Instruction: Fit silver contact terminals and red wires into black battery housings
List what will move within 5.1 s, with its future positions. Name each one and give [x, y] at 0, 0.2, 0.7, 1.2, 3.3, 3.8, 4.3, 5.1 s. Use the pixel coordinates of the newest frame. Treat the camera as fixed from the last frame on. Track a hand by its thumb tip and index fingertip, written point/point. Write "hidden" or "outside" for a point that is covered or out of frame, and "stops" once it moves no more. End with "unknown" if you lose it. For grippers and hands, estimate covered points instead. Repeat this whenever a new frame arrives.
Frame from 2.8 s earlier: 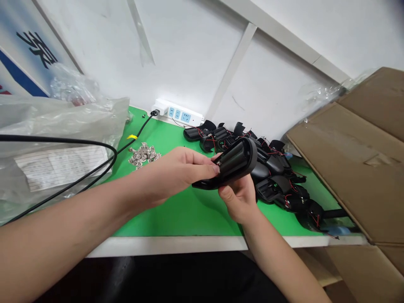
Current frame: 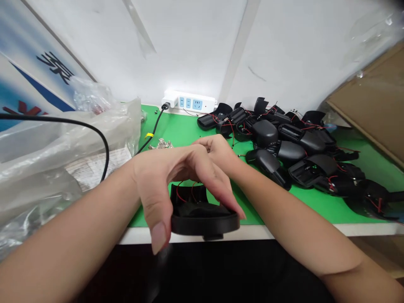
black battery housing: [202, 215] [201, 217] [206, 172] [210, 151] hidden hidden [214, 147] [216, 161]
silver contact terminal: hidden hidden hidden [240, 99] [235, 111] [236, 109] [234, 106] [213, 114]
right hand: [190, 157]/[189, 158] [191, 156]/[186, 155] [217, 114]/[219, 119] [244, 105]/[241, 108] [239, 128]/[240, 128] [241, 124]/[240, 125] [242, 121]/[239, 123] [215, 113]/[213, 117]

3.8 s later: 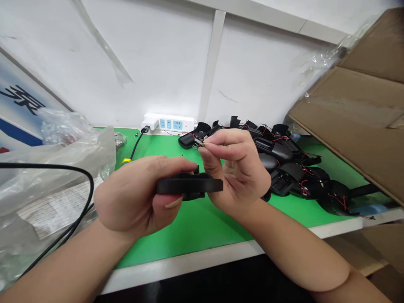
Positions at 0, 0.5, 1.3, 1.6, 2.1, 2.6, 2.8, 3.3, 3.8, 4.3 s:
black battery housing: hidden [186, 176] [194, 185] [193, 184] [191, 180] [192, 185] [190, 188] [193, 188] [188, 196] [191, 201]
silver contact terminal: [199, 142] [198, 140] [187, 142] [185, 144] hidden hidden hidden hidden hidden hidden
right hand: [207, 153]/[203, 158] [208, 150]/[202, 156] [188, 141]/[187, 143] [185, 145]/[187, 144] [191, 138]/[191, 139] [190, 139]/[212, 162] [190, 140]/[212, 163] [191, 135]/[210, 165] [251, 102]/[236, 159] [253, 103]/[237, 164]

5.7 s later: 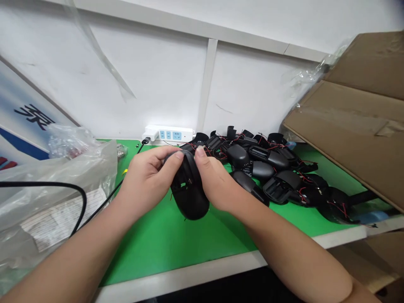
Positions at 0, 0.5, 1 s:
left hand: [184, 155]/[188, 163] [172, 151]/[174, 170] [180, 154]/[182, 163]
right hand: [193, 148]/[195, 181] [186, 154]/[202, 181] [183, 158]/[204, 183]

